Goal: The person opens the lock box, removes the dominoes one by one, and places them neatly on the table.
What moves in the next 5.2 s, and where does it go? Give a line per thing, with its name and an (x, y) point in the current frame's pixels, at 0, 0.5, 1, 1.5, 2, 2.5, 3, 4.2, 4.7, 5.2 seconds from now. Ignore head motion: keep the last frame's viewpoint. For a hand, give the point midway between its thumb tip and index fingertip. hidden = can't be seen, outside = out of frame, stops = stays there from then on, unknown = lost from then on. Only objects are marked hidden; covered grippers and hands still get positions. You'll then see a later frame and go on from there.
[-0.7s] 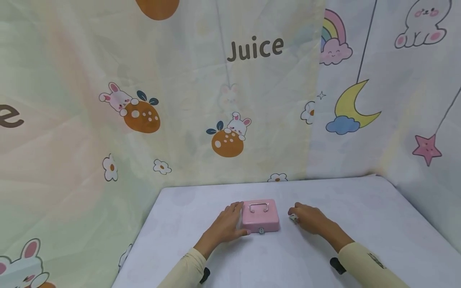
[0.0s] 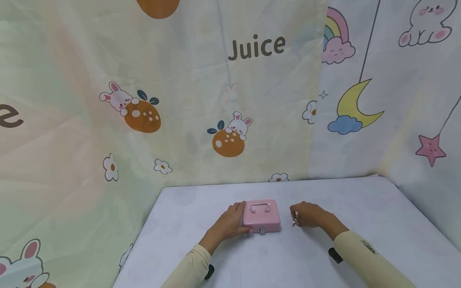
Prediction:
small silver keys on a ring: (295, 219) (296, 221) (295, 222) (278, 236) (265, 237) (262, 235) (261, 234) stops
right hand: (298, 224) (300, 226) (298, 230) (281, 239) (269, 243) (268, 242) (267, 241) (263, 240) stops

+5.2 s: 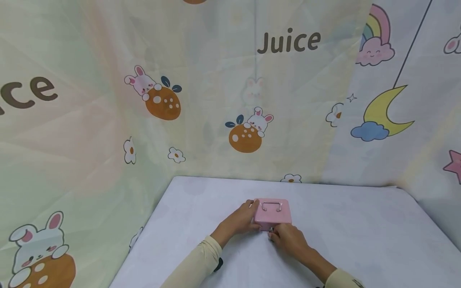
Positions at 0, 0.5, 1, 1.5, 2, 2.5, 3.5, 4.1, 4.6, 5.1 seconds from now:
right hand: (273, 241) (275, 241) (276, 241) (277, 242) (276, 241) (275, 241) (279, 241) (294, 226) (293, 221) (288, 218)

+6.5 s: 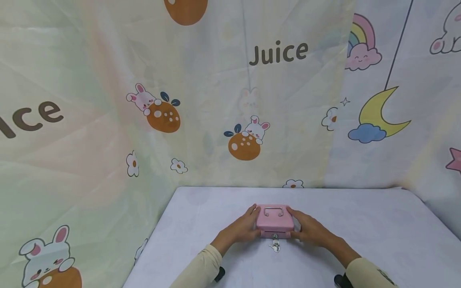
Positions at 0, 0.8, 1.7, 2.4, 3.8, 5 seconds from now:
pink metal lock box: (275, 220) (274, 219) (275, 218) (274, 217) (274, 213) (273, 210)
left hand: (264, 220) (264, 218) (263, 213) (261, 207) (258, 202) (260, 212)
right hand: (289, 222) (290, 220) (290, 215) (291, 209) (291, 203) (295, 208)

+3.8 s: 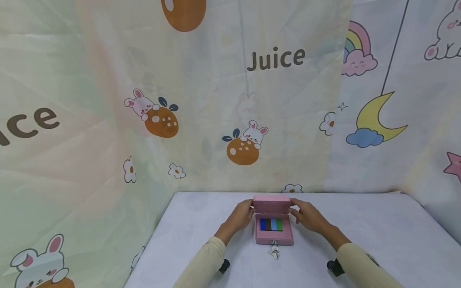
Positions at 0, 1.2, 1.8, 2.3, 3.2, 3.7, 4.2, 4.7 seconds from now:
left hand: (257, 207) (259, 218) (269, 228) (269, 229) (266, 230) stops
right hand: (290, 207) (294, 212) (278, 225) (268, 228) (263, 229) (261, 231) stops

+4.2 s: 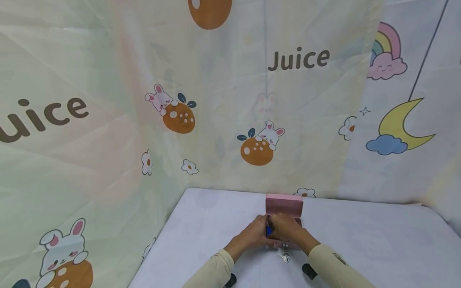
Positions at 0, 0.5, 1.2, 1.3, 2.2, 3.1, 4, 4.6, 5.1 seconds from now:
dark blue domino: (269, 230) (268, 230) (269, 230) (269, 230) (269, 229) (280, 227) (295, 227) (303, 228) (308, 230)
right hand: (270, 233) (270, 233) (269, 233) (269, 233) (270, 233) (281, 233) (295, 233) (302, 234) (310, 236)

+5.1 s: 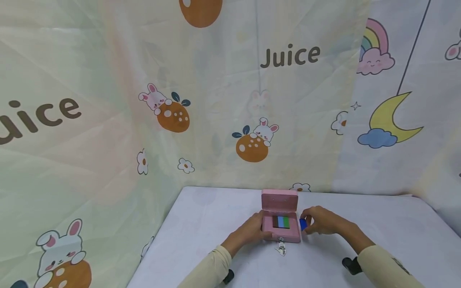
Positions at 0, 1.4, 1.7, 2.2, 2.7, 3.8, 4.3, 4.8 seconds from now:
dark blue domino: (303, 224) (311, 232) (311, 232) (311, 232) (310, 234) (310, 234) (310, 234) hidden
right hand: (305, 230) (313, 237) (313, 237) (313, 237) (311, 235) (282, 224) (278, 226) (277, 227)

